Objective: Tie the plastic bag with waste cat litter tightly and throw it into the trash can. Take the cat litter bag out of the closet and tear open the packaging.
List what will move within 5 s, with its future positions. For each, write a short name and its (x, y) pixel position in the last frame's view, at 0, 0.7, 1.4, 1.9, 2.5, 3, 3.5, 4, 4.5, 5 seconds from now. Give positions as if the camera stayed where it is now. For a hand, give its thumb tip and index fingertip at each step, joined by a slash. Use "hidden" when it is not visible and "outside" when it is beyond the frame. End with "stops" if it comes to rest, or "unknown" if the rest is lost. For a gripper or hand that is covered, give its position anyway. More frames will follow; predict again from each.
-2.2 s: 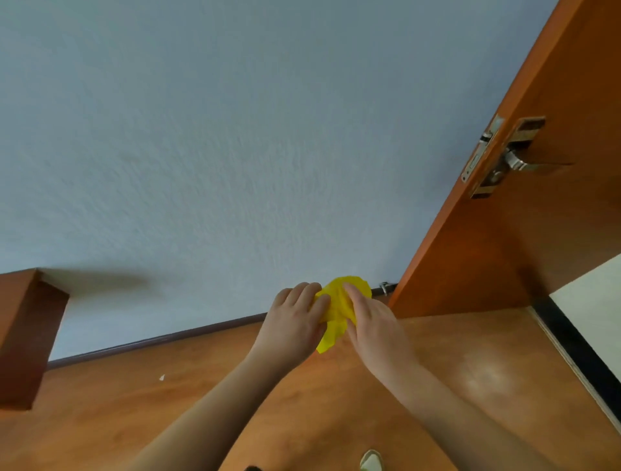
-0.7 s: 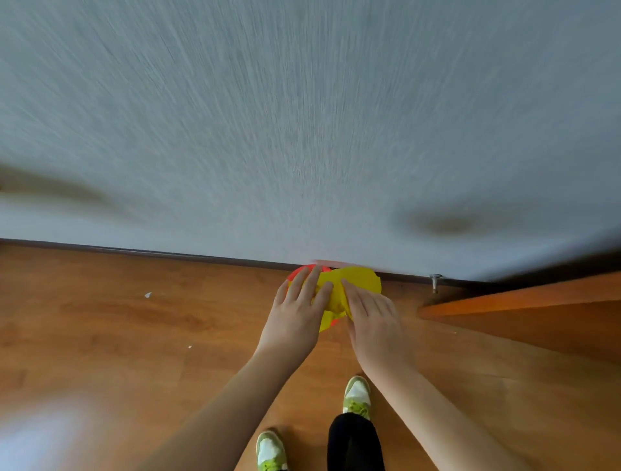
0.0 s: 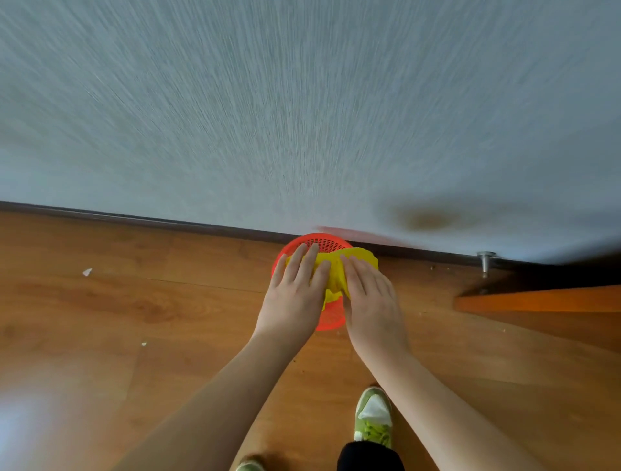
small yellow plastic waste bag: (337, 272) (319, 279) (313, 293) (320, 291) (320, 291) (320, 291) (320, 291) (320, 291) hidden hidden
left hand: (319, 295)/(324, 262) (297, 290)/(309, 271) (313, 274)/(313, 258) (317, 273)/(313, 251) (323, 288)/(321, 260) (302, 298)/(280, 253) unknown
right hand: (341, 293)/(346, 257) (335, 284)/(334, 263) (327, 279)/(330, 264) (323, 281)/(337, 260) (343, 286)/(349, 262) (332, 291)/(337, 252) unknown

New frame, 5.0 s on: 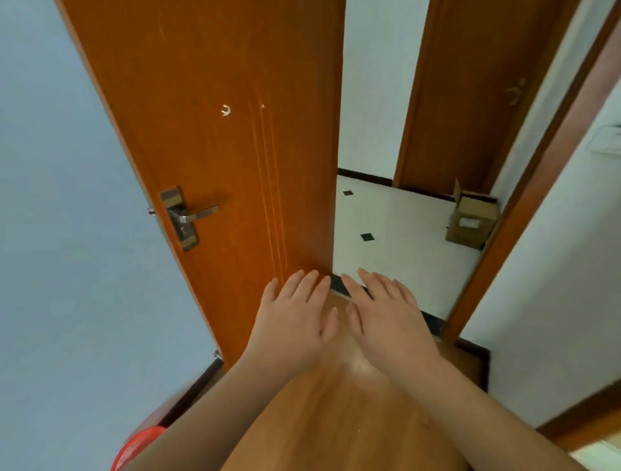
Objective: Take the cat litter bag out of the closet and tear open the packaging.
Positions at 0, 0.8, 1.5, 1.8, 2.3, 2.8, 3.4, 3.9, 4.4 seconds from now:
left hand: (343, 306)/(332, 273) (594, 380)/(615, 338) outside outside outside outside outside outside outside
right hand: (344, 299)/(343, 272) outside outside outside outside outside outside outside outside

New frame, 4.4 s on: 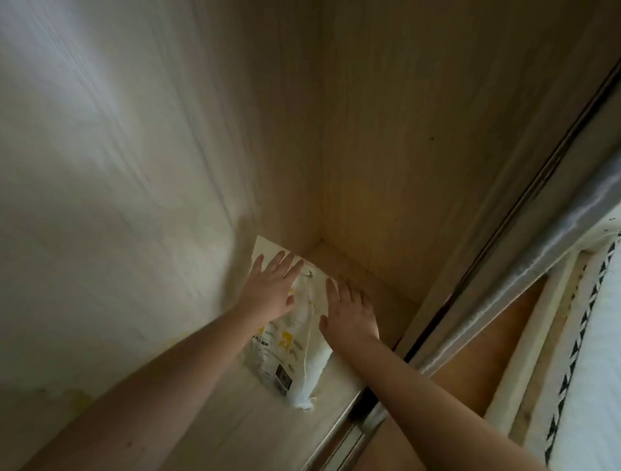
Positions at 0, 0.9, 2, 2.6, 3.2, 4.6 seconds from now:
cream and yellow cat litter bag: (295, 325) (274, 346) (355, 452) outside outside hidden
left hand: (295, 293)/(300, 257) (240, 310)/(256, 305) (342, 415)/(350, 423) outside unknown
right hand: (321, 312)/(330, 275) (313, 336)/(302, 317) outside outside unknown

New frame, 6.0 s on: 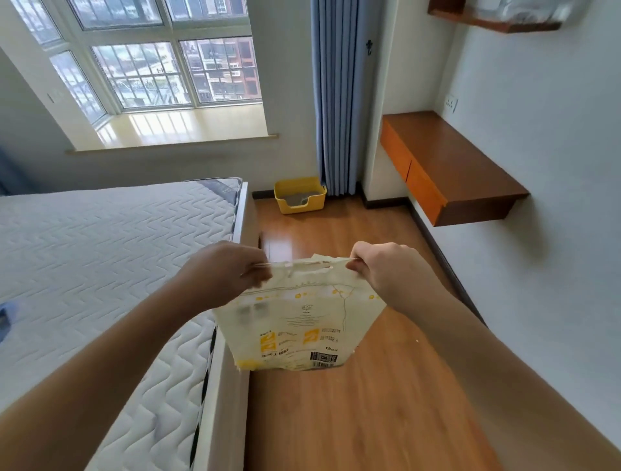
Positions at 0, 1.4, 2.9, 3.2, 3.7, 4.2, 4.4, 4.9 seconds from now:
cream and yellow cat litter bag: (299, 315) (328, 153) (286, 113) (291, 104) (295, 84) (282, 84) (285, 85) (294, 85)
left hand: (269, 270)/(264, 280) (320, 130)/(319, 133) (281, 97)/(281, 104) (280, 95)/(279, 92) (282, 93)/(281, 96) (277, 82)/(279, 84) (276, 82)/(280, 85) (282, 87)/(284, 91)
right hand: (347, 258)/(356, 262) (357, 129)/(360, 135) (288, 96)/(288, 101) (288, 88)/(287, 92) (294, 65)/(293, 68) (288, 57)/(282, 45) (281, 69)/(270, 62) (283, 81)/(284, 80)

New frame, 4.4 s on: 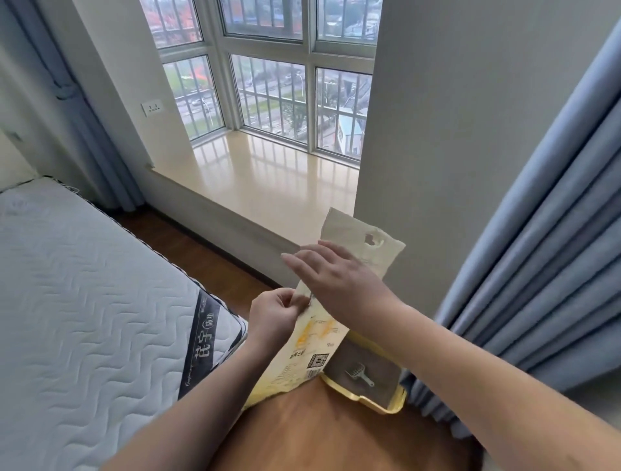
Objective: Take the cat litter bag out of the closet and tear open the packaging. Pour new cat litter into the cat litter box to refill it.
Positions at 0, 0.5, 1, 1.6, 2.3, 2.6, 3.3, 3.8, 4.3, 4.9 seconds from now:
cream and yellow cat litter bag: (325, 316) (355, 324) (333, 319) (325, 319) (329, 334) (325, 349) (323, 350) (321, 345) (321, 347) (320, 354)
left hand: (308, 293)/(308, 311) (320, 309)/(318, 325) (265, 327)/(256, 340) (275, 319)/(265, 331) (298, 337)/(295, 340) (304, 349)/(300, 352) (303, 347)/(299, 350) (284, 353)/(268, 338) (280, 346)/(281, 342) (286, 343)/(286, 343)
right hand: (319, 287)/(293, 257) (330, 297)/(328, 302) (316, 279)/(313, 285) (303, 300)/(299, 301) (325, 330)/(317, 330) (325, 339)/(322, 339) (307, 335)/(307, 336) (301, 329)/(303, 331) (310, 331)/(311, 332) (321, 334)/(322, 334)

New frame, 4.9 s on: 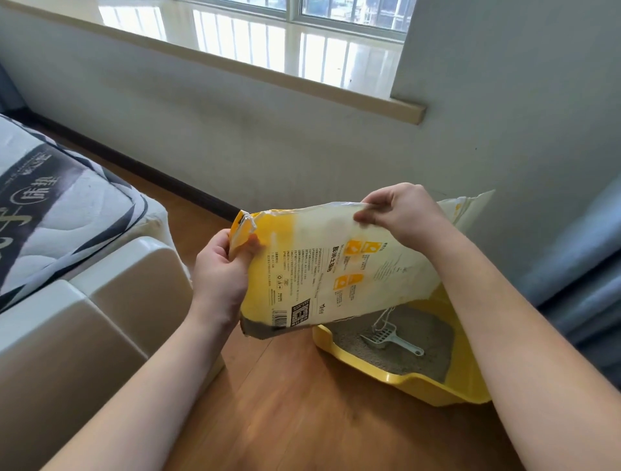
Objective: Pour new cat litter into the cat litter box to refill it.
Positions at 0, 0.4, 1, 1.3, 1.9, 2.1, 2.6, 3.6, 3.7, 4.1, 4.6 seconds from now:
cream and yellow cat litter bag: (354, 262) (353, 270) (351, 274) (350, 273) (358, 279) (360, 277) (367, 276) (401, 283) (398, 282) (379, 277) (355, 277)
left hand: (262, 231)/(262, 238) (271, 226)/(267, 234) (287, 221)/(281, 232) (294, 220)/(287, 229) (307, 220)/(302, 226) (312, 219)/(308, 224) (326, 219)/(321, 223) (355, 226)/(353, 232) (352, 224)/(348, 230) (330, 221)/(328, 226) (311, 220)/(306, 225)
right hand: (353, 215)/(356, 216) (361, 222)/(365, 224) (372, 229)/(371, 236) (377, 230)/(375, 236) (388, 243)/(383, 244) (390, 244)/(388, 248) (401, 246)/(397, 247) (432, 250)/(433, 256) (431, 250)/(429, 255) (411, 244)/(410, 247) (392, 249)/(390, 250)

